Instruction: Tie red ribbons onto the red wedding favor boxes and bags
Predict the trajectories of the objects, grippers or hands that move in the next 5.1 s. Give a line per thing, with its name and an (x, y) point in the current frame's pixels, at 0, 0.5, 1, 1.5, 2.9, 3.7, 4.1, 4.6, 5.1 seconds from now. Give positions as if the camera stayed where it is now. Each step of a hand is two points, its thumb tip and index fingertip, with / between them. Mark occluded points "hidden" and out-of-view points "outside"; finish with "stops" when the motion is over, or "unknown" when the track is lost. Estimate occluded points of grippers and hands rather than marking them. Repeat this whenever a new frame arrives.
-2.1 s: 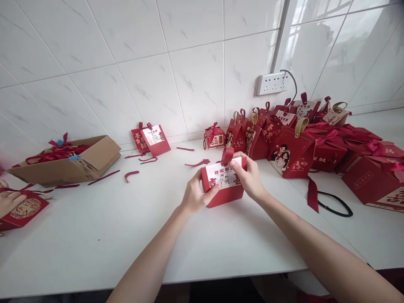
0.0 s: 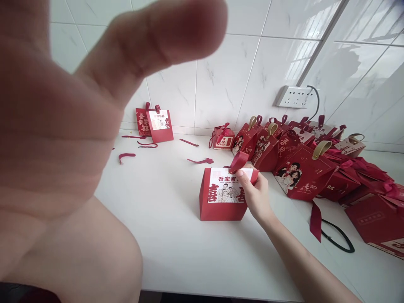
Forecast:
red favor box with white illustrated panel: (225, 194) (224, 197) (227, 198) (227, 205) (224, 206) (228, 209) (230, 213) stops
red ribbon loop: (238, 162) (236, 162) (235, 164) (238, 166) (237, 165) (248, 166) (250, 167) (251, 169) (251, 171)
right hand: (237, 170)/(237, 181) (235, 169)/(236, 180) (237, 173)/(237, 164) (239, 175)/(238, 176) (240, 182)/(240, 181) (239, 181)/(244, 181) (239, 182)/(246, 183) stops

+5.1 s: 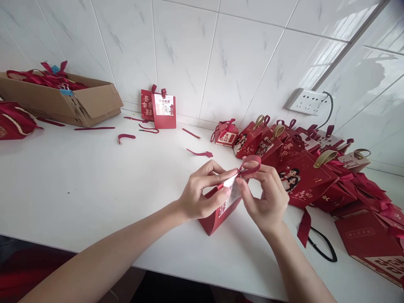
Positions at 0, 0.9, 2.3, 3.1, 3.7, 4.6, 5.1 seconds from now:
red favor box with white illustrated panel: (221, 207) (226, 201) (227, 200) (224, 203) stops
left hand: (229, 188)/(243, 169) (226, 186)/(244, 171) (225, 183)/(243, 171) (230, 185)/(238, 173) (232, 184)/(238, 175) (233, 178)/(235, 180) (233, 180)/(237, 179)
right hand: (239, 177)/(243, 177) (240, 177)/(242, 177) (241, 174)/(242, 177) (241, 178)/(244, 178) (238, 176)/(243, 175) (246, 182)/(246, 172) (245, 182)/(241, 180)

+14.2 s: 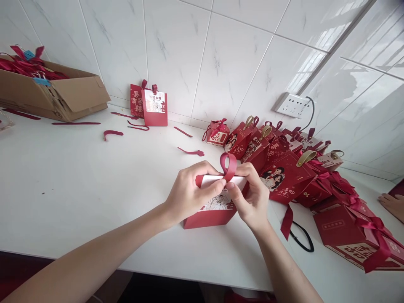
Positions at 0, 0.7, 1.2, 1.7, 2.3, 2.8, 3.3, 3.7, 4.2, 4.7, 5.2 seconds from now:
red ribbon loop: (229, 166) (235, 167) (235, 168) (236, 169) stops
right hand: (228, 181)/(228, 179) (230, 181)/(246, 163) (232, 179)/(251, 178) (231, 180)/(243, 178) (232, 180)/(252, 190) (232, 181)/(250, 191) (232, 180)/(235, 174) (229, 179)/(228, 177) (231, 179)/(228, 180) (231, 180)/(229, 181) (230, 179)/(228, 176)

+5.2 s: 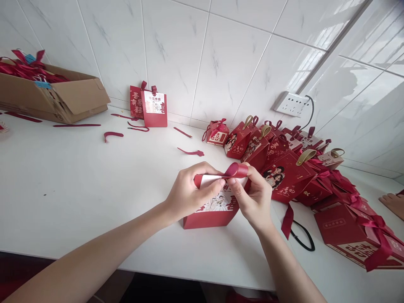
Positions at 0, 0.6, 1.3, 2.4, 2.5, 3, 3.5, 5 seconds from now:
left hand: (223, 179)/(223, 181) (223, 173)/(227, 177) (185, 138)/(188, 146) (215, 159)/(214, 171) (219, 170)/(220, 176) (220, 175)/(222, 179) (221, 175)/(222, 179) (212, 172)/(223, 173)
right hand: (229, 178)/(227, 175) (227, 179)/(224, 177) (226, 178)/(224, 180) (225, 178)/(223, 177) (226, 179)/(224, 177) (226, 180)/(223, 176) (226, 179)/(224, 177) (226, 176)/(239, 166)

